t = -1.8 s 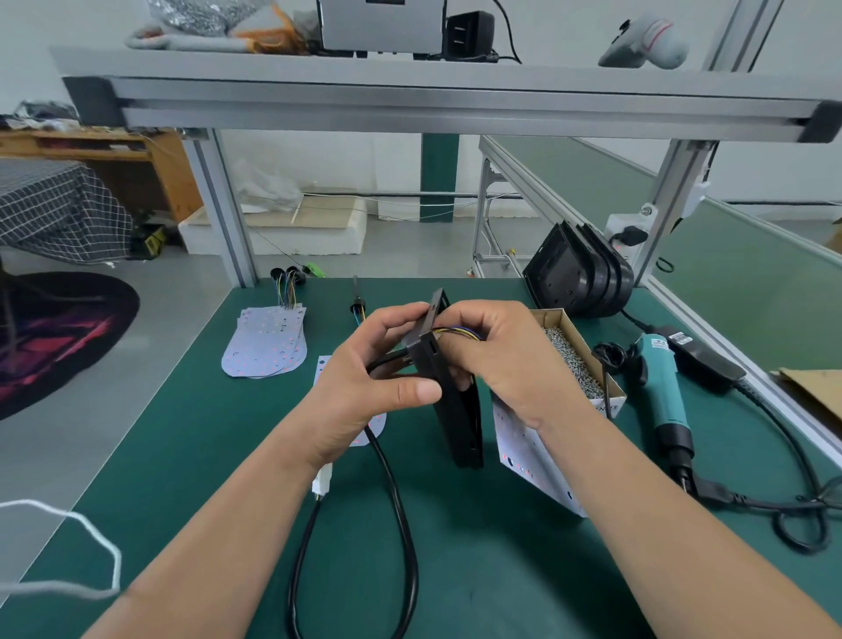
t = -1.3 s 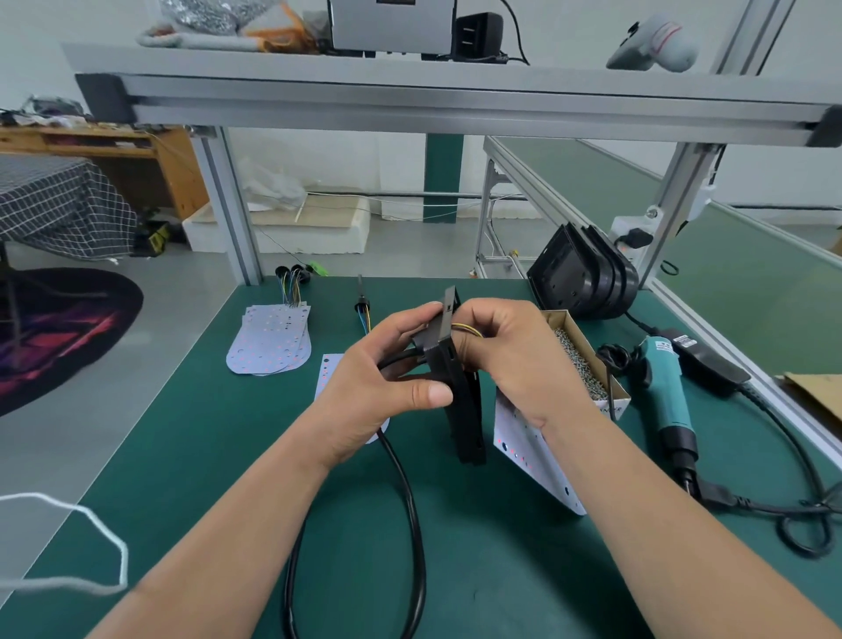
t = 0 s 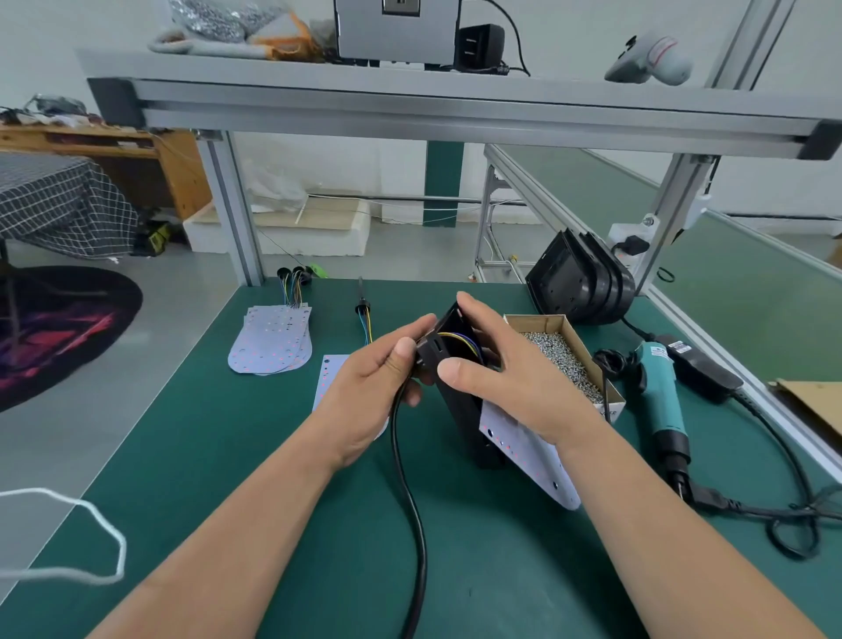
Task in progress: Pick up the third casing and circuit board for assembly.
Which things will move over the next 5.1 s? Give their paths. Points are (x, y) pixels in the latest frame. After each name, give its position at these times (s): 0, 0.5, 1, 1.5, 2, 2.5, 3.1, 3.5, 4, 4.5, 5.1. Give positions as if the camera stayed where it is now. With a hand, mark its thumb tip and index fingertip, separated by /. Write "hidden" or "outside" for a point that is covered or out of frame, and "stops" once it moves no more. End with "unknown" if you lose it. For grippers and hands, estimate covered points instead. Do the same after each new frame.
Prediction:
black plastic casing: (467, 402) (480, 370) (460, 401) (439, 386) (425, 393) (412, 367) (433, 377) (407, 349) (426, 394) (449, 416) (441, 419)
white LED circuit board: (529, 452) (521, 403) (505, 431) (494, 433) (479, 392) (458, 378) (436, 375) (407, 347) (426, 392) (448, 415) (441, 421)
black cable with white connector: (420, 540) (407, 539) (418, 539) (434, 545) (431, 544) (438, 537) (443, 541) (421, 572) (491, 413) (321, 426) (415, 458)
left hand: (410, 343)/(431, 323) (389, 343)/(415, 317) (373, 354)/(391, 347) (410, 339)/(425, 354) (416, 333)/(429, 321) (397, 356)/(413, 366) (416, 358)/(403, 342) (380, 347)/(382, 333) (406, 377)/(414, 360) (430, 377)/(427, 353) (415, 376)/(429, 358)
right hand: (441, 370)/(455, 299) (469, 329)/(493, 276) (432, 357)/(452, 310) (451, 352)/(477, 296) (487, 347)/(481, 305) (488, 343)/(484, 308) (474, 345)/(484, 318) (425, 592)/(397, 560) (507, 408)/(498, 406) (475, 352)/(467, 343) (489, 349)/(466, 326)

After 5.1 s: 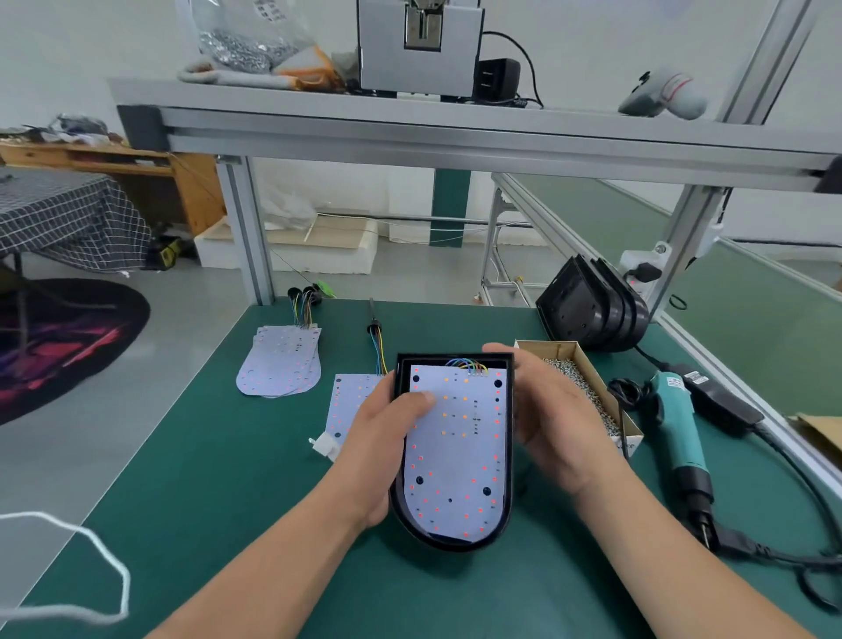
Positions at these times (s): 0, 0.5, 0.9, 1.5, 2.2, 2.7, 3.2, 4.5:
black plastic casing: (454, 449) (458, 460) (450, 447) (461, 450) (464, 424) (437, 415) (425, 412) (432, 461)
white LED circuit board: (454, 451) (458, 462) (450, 447) (461, 451) (464, 424) (439, 416) (406, 417) (427, 456)
black cable with white connector: (427, 490) (517, 524) (509, 531) (487, 544) (487, 544) (487, 544) (487, 544) (513, 550)
left hand: (428, 404)/(442, 385) (443, 394)/(449, 387) (431, 388)/(435, 376) (438, 392)/(442, 379) (453, 435)/(454, 395) (430, 396)/(433, 380) (414, 383)/(442, 377) (430, 384)/(446, 384)
right hand: (503, 377)/(480, 353) (474, 413)/(457, 403) (481, 396)/(456, 380) (475, 391)/(479, 374) (482, 400)/(480, 366) (464, 430)/(457, 392) (466, 394)/(470, 355) (469, 399)/(463, 405)

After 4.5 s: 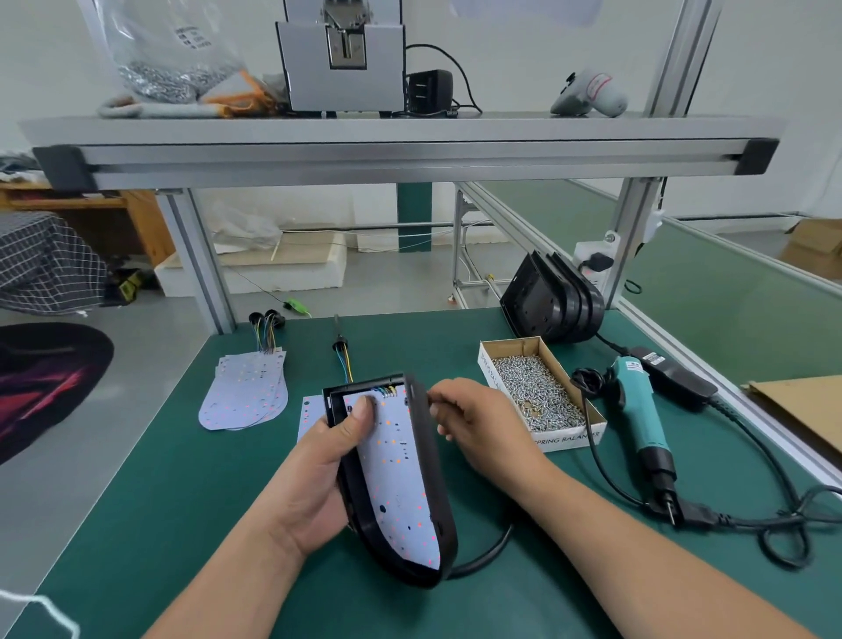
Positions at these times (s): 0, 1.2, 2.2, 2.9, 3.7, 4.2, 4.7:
black plastic casing: (399, 477) (405, 468) (406, 479) (418, 481) (406, 476) (359, 479) (379, 490)
white LED circuit board: (393, 473) (409, 462) (408, 471) (420, 476) (396, 476) hidden hidden
black cable with white connector: (489, 555) (490, 565) (496, 561) (504, 554) (497, 562) (487, 570) (484, 571)
left hand: (386, 401)/(409, 397) (392, 398)/(413, 393) (391, 405)/(406, 395) (401, 409)/(420, 397) (385, 401)/(409, 398) (367, 422)/(391, 411) (386, 425)/(398, 430)
right hand: (436, 408)/(431, 414) (437, 415)/(434, 426) (445, 392)/(433, 385) (450, 415)/(441, 418) (445, 388)/(438, 392) (416, 400)/(413, 374) (410, 412)/(402, 392)

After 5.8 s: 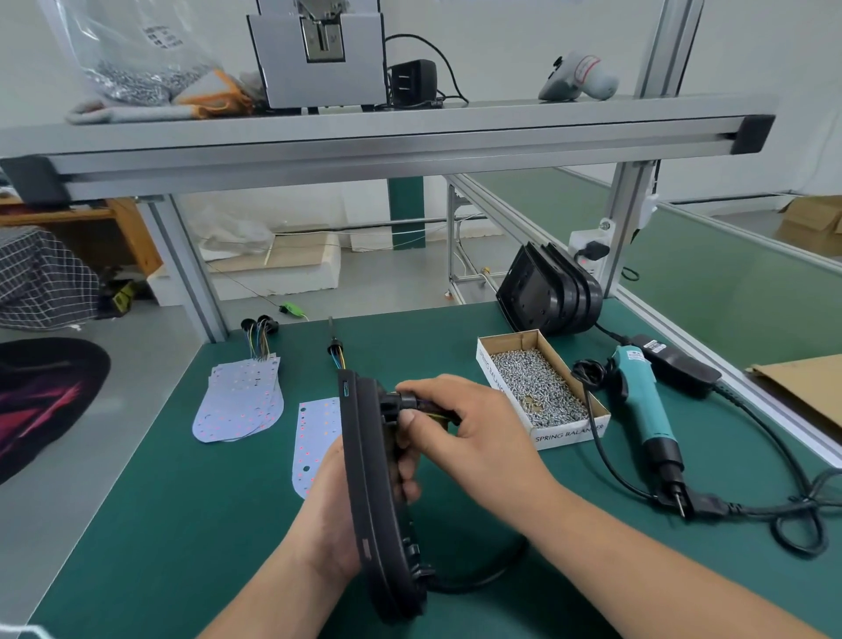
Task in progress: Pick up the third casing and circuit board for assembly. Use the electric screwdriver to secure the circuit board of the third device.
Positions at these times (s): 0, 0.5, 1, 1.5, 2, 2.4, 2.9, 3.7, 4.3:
black plastic casing: (378, 495) (379, 492) (408, 492) (428, 487) (434, 493) (452, 504) (453, 500) (458, 511) (458, 511)
white LED circuit board: hidden hidden hidden (430, 489) (434, 496) (453, 504) (453, 503) (462, 516) (462, 516)
black cable with white connector: (491, 573) (494, 573) (510, 565) (527, 525) stops
teal electric screwdriver: (649, 410) (649, 410) (649, 410) (649, 410) (649, 410) (649, 410) (649, 410) (671, 373) (729, 342)
left hand: (391, 422)/(414, 430) (406, 434)/(417, 428) (403, 417)/(416, 408) (406, 412)/(399, 405) (408, 419)/(400, 413) (420, 437)/(404, 416) (418, 438)/(403, 398) (418, 408)/(412, 384) (544, 387)/(544, 394)
right hand: (411, 415)/(402, 422) (412, 410)/(402, 414) (412, 415)/(385, 394) (429, 388)/(443, 426) (442, 411)/(436, 430) (457, 421)/(446, 414) (561, 359)/(569, 367) (655, 368)/(655, 376) (705, 319)/(696, 327)

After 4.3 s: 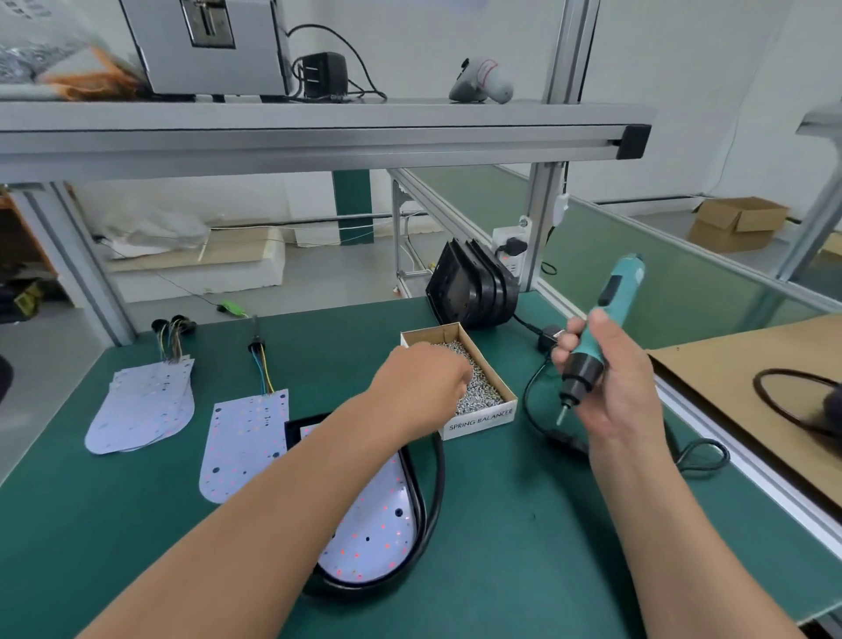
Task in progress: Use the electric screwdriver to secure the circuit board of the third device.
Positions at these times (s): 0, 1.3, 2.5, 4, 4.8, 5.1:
white LED circuit board: (368, 514) (368, 514) (368, 514) (368, 514) (359, 496) (362, 494)
teal electric screwdriver: (601, 329) (582, 339) (500, 339) (484, 347) (492, 351) (488, 352)
small silver screw: hidden (425, 381) hidden (390, 447) (402, 442) (402, 450)
left hand: (455, 377)/(457, 384) (443, 341)/(447, 354) (365, 463)/(365, 457) (369, 462)/(369, 450) (315, 421)/(305, 411) (332, 428)/(307, 455)
right hand: (589, 310)/(583, 317) (577, 312)/(557, 311) (500, 293)/(487, 298) (479, 300)/(468, 316) (491, 304)/(484, 319) (479, 309)/(473, 322)

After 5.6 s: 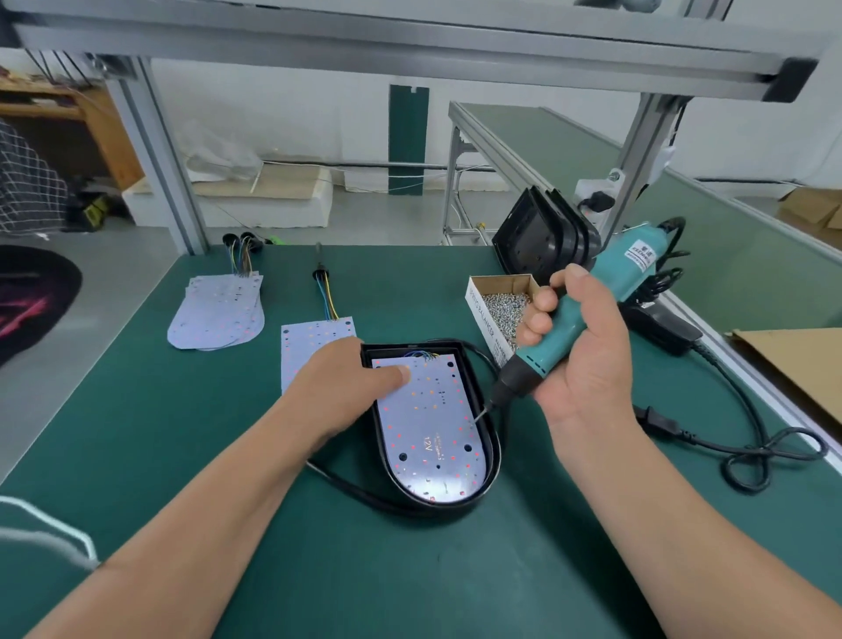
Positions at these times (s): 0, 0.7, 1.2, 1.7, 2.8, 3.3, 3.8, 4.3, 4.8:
teal electric screwdriver: (581, 311) (544, 325) (533, 327) (523, 317) (584, 313) (580, 313) (596, 309) (619, 299) (618, 299)
small silver screw: (475, 420) (448, 453) (439, 462) (436, 464) (439, 470) (439, 470) (439, 470) hidden hidden
left hand: (407, 371)/(408, 362) (400, 370)/(392, 375) (400, 369)/(380, 373) (397, 371)/(369, 380) (330, 341)/(342, 328) (347, 297)/(363, 320) (420, 352)/(438, 337) (437, 381)/(448, 372) (443, 386)/(459, 375)
right hand: (558, 271)/(556, 289) (512, 295)/(511, 307) (495, 304)/(497, 311) (462, 330)/(486, 352) (576, 270)/(565, 283) (569, 273)/(560, 284) (596, 259)/(580, 272) (636, 242)/(612, 260) (632, 245)/(608, 262)

